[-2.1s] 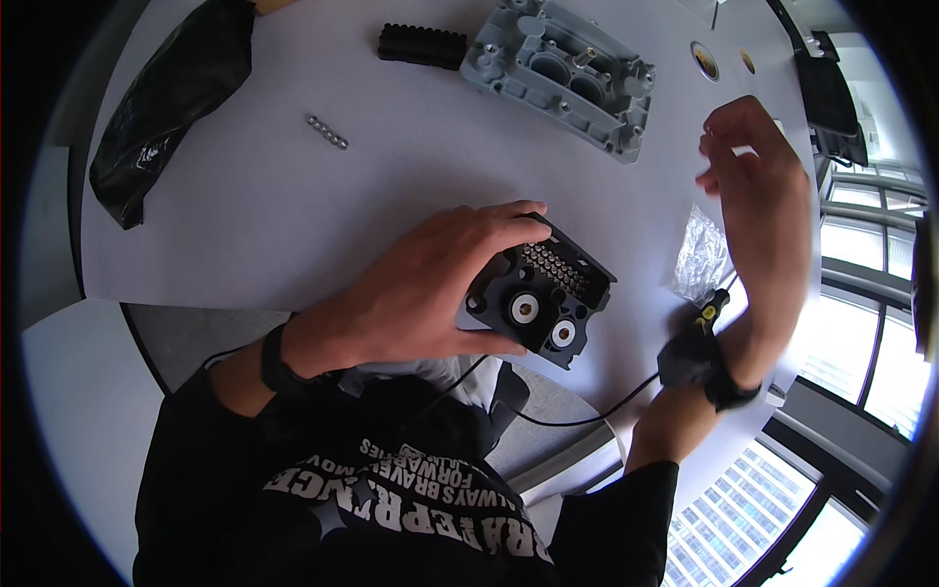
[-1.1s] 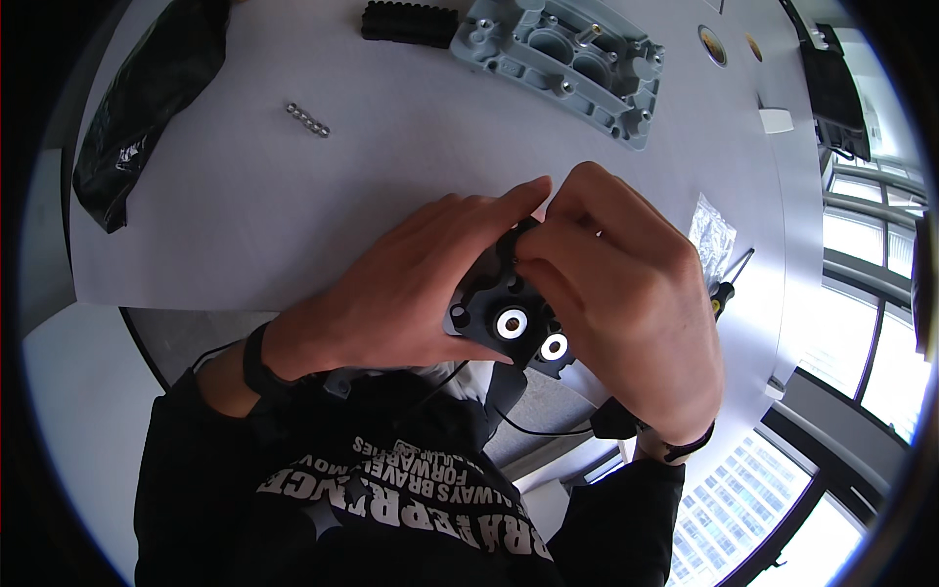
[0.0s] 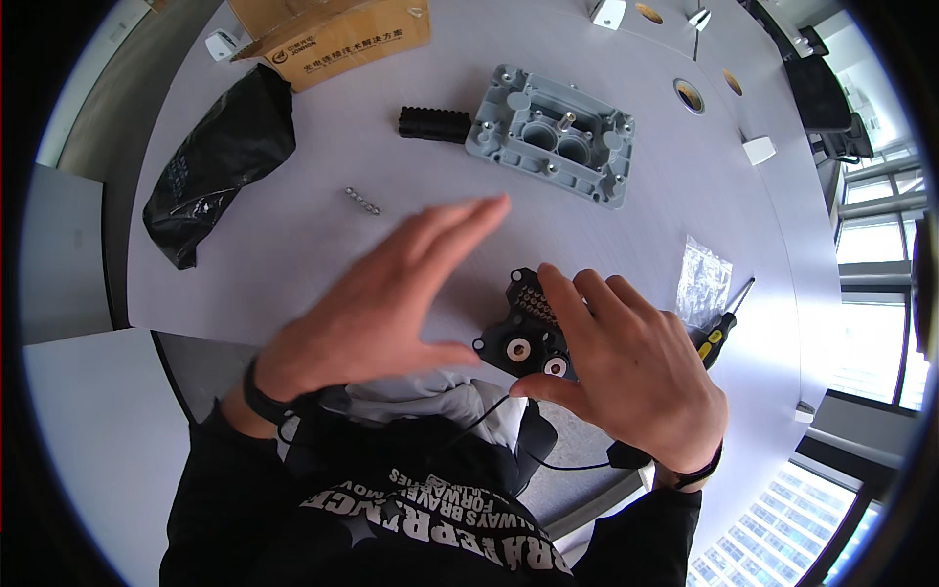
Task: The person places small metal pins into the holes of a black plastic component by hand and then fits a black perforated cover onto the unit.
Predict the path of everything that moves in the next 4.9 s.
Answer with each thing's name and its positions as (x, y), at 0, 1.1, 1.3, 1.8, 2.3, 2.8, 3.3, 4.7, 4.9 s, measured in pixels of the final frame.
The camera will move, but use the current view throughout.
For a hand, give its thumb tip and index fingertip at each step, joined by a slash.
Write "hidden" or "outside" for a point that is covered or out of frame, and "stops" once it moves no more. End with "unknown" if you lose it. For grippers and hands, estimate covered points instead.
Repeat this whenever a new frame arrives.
black plastic connector body with two round metal contacts: (528, 329) (537, 341) (537, 341) (537, 341) (540, 355) (535, 357) (535, 359) (532, 373) (534, 369)
black perforated cover: (434, 125) (489, 236) (562, 265) (570, 309) (562, 316) (552, 316) (550, 316) (556, 347) (555, 342)
left hand: (468, 344)/(502, 197) (471, 207)/(460, 235) (543, 246)/(526, 255) (573, 284)/(557, 275) (558, 279)/(539, 262) (521, 309)/(535, 274) (521, 314)/(542, 280) (523, 329)/(549, 288) (524, 331)/(549, 282)
right hand: (533, 384)/(558, 276) (533, 376)/(584, 244) (599, 311)/(621, 248) (597, 308)/(604, 309) (582, 318)/(596, 305) (576, 323)/(585, 299) (583, 316)/(583, 295) (565, 359)/(605, 316) (557, 357)/(598, 326)

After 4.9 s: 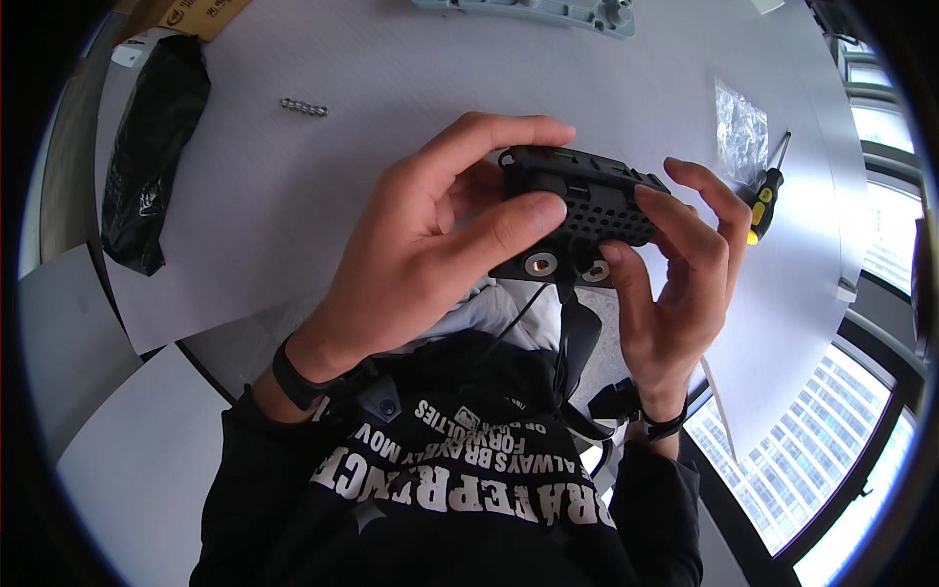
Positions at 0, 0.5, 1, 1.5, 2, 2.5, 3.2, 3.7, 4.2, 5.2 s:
black plastic connector body with two round metal contacts: (569, 257) (569, 263) (564, 263) (567, 261) (571, 254) (575, 255) (572, 265) (579, 220) (585, 202) (583, 243)
black perforated cover: (587, 214) (584, 210) (591, 208) (586, 218) (590, 209) (587, 205) (581, 224) (577, 239) (577, 231) (589, 209)
left hand: (542, 206)/(561, 136) (550, 227)/(569, 140) (551, 217)/(575, 149) (544, 211)/(570, 157) (545, 199)/(572, 148) (544, 197)/(545, 125) (545, 231)/(565, 163) (543, 229)/(553, 173) (547, 232)/(569, 148) (558, 214)/(588, 150)
right hand: (592, 235)/(641, 185) (590, 241)/(638, 181) (594, 235)/(635, 186) (594, 222)/(625, 166) (596, 212)/(619, 164) (601, 213)/(627, 165) (579, 242)/(632, 234) (587, 238)/(630, 240) (584, 235)/(619, 231) (590, 215)/(624, 171)

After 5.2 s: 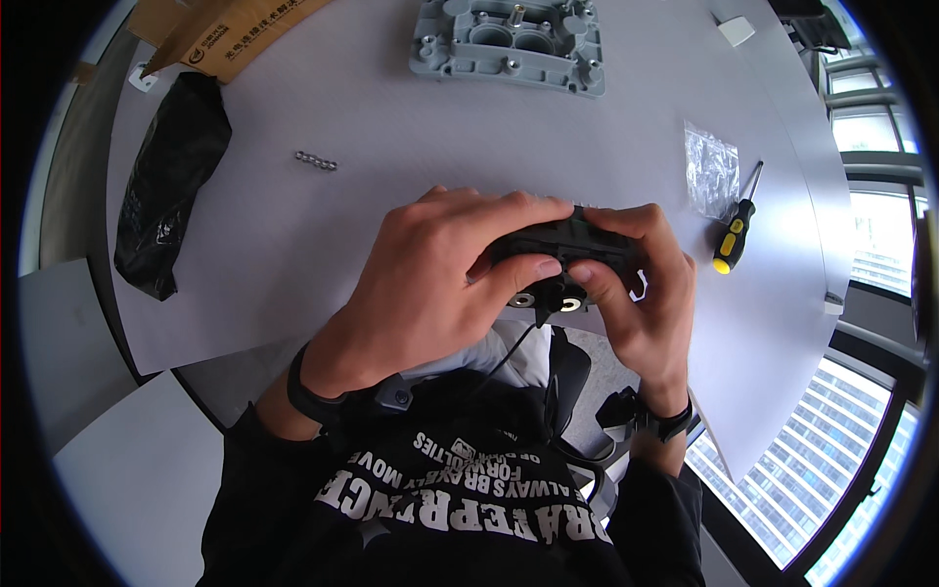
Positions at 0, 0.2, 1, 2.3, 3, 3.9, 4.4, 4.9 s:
black plastic connector body with two round metal contacts: (555, 285) (554, 280) (554, 279) (537, 238) (534, 244) (540, 234) (541, 229) (539, 226)
black perforated cover: (563, 255) (565, 248) (563, 246) (513, 277) (517, 282) (532, 279) (533, 274) (532, 264)
left hand: (536, 261)/(560, 205) (534, 249)/(555, 199) (536, 246)/(550, 198) (500, 344)/(507, 304) (490, 267)/(477, 206) (515, 263)/(501, 245) (515, 259)/(496, 244) (496, 252)/(490, 233)
right hand: (565, 260)/(594, 220) (568, 252)/(592, 212) (578, 242)/(595, 206) (555, 171)/(543, 140) (616, 256)/(644, 255) (541, 272)/(568, 262) (545, 268)/(565, 259) (573, 251)/(565, 255)

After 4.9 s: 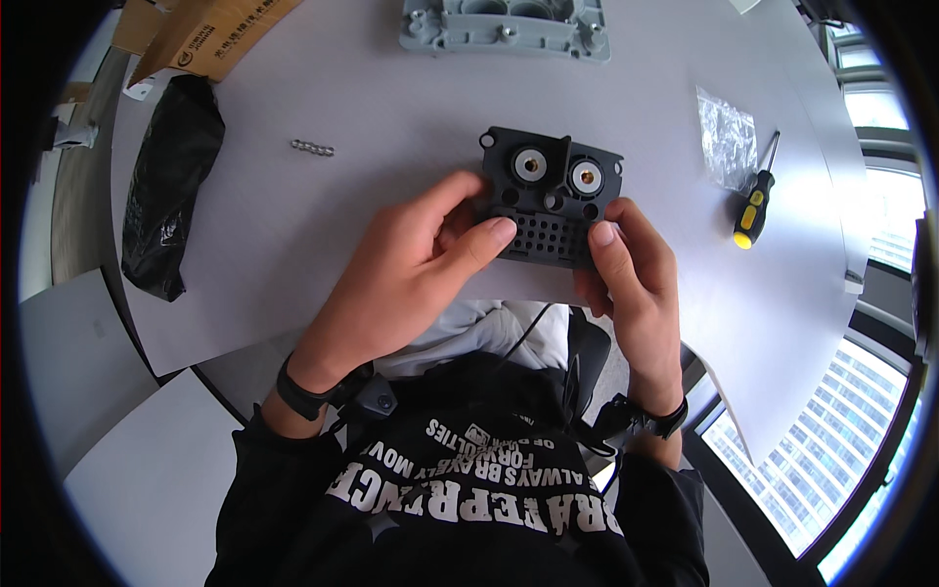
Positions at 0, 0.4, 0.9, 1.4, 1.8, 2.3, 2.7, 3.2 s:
black plastic connector body with two round metal contacts: (550, 195) (552, 192) (552, 192) (561, 182) (622, 226) (698, 232) (688, 242) (684, 227)
black perforated cover: (544, 236) (545, 235) (549, 230) (553, 219) (608, 264) (691, 276) (680, 289) (675, 275)
gray plastic housing: (506, 22) (506, 22) (506, 22) (506, 22) (507, 6) (523, 107) (528, 172) (548, 181)
left hand: (504, 225)/(499, 205) (508, 219)/(496, 206) (505, 232)/(494, 207) (403, 58)/outside (452, 53)/outside (444, 167)/(461, 25) (449, 245)/(476, 90) (504, 265)/(462, 84)
right hand: (587, 221)/(579, 226) (577, 227)/(579, 218) (554, 272)/(600, 101) (554, 245)/(584, 87) (594, 280)/(673, 134) (653, 293)/(769, 172) (644, 301)/(767, 170) (640, 291)/(749, 163)

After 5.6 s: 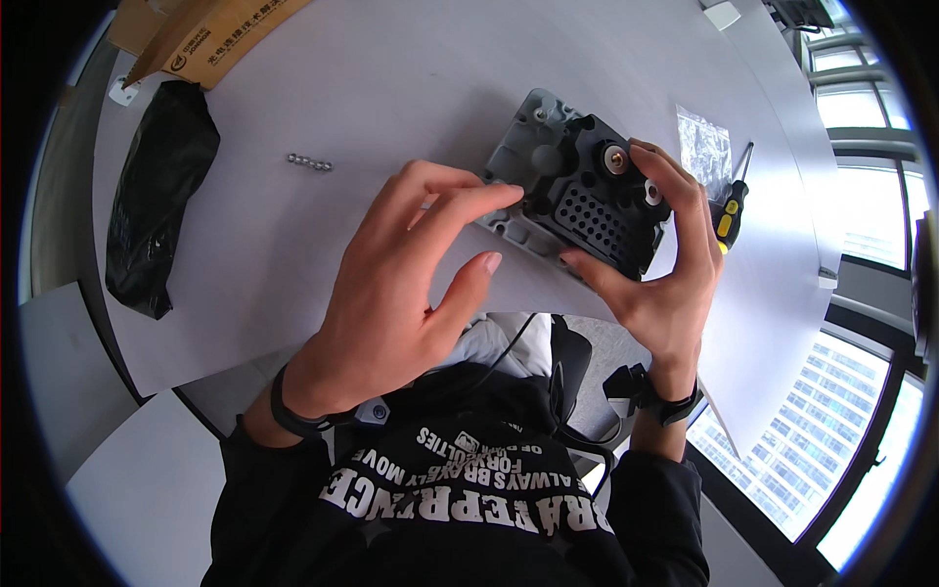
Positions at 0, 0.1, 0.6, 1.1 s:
black plastic connector body with two round metal contacts: (603, 192) (601, 190) (594, 187) (580, 188)
black perforated cover: (593, 223) (593, 219) (582, 218) (568, 216)
left hand: (470, 252)/(510, 192) (473, 247)/(510, 188) (502, 248)/(528, 173) (496, 239)/(530, 178)
right hand: (574, 248)/(630, 149) (572, 246)/(628, 148) (556, 254)/(618, 144) (566, 245)/(617, 140)

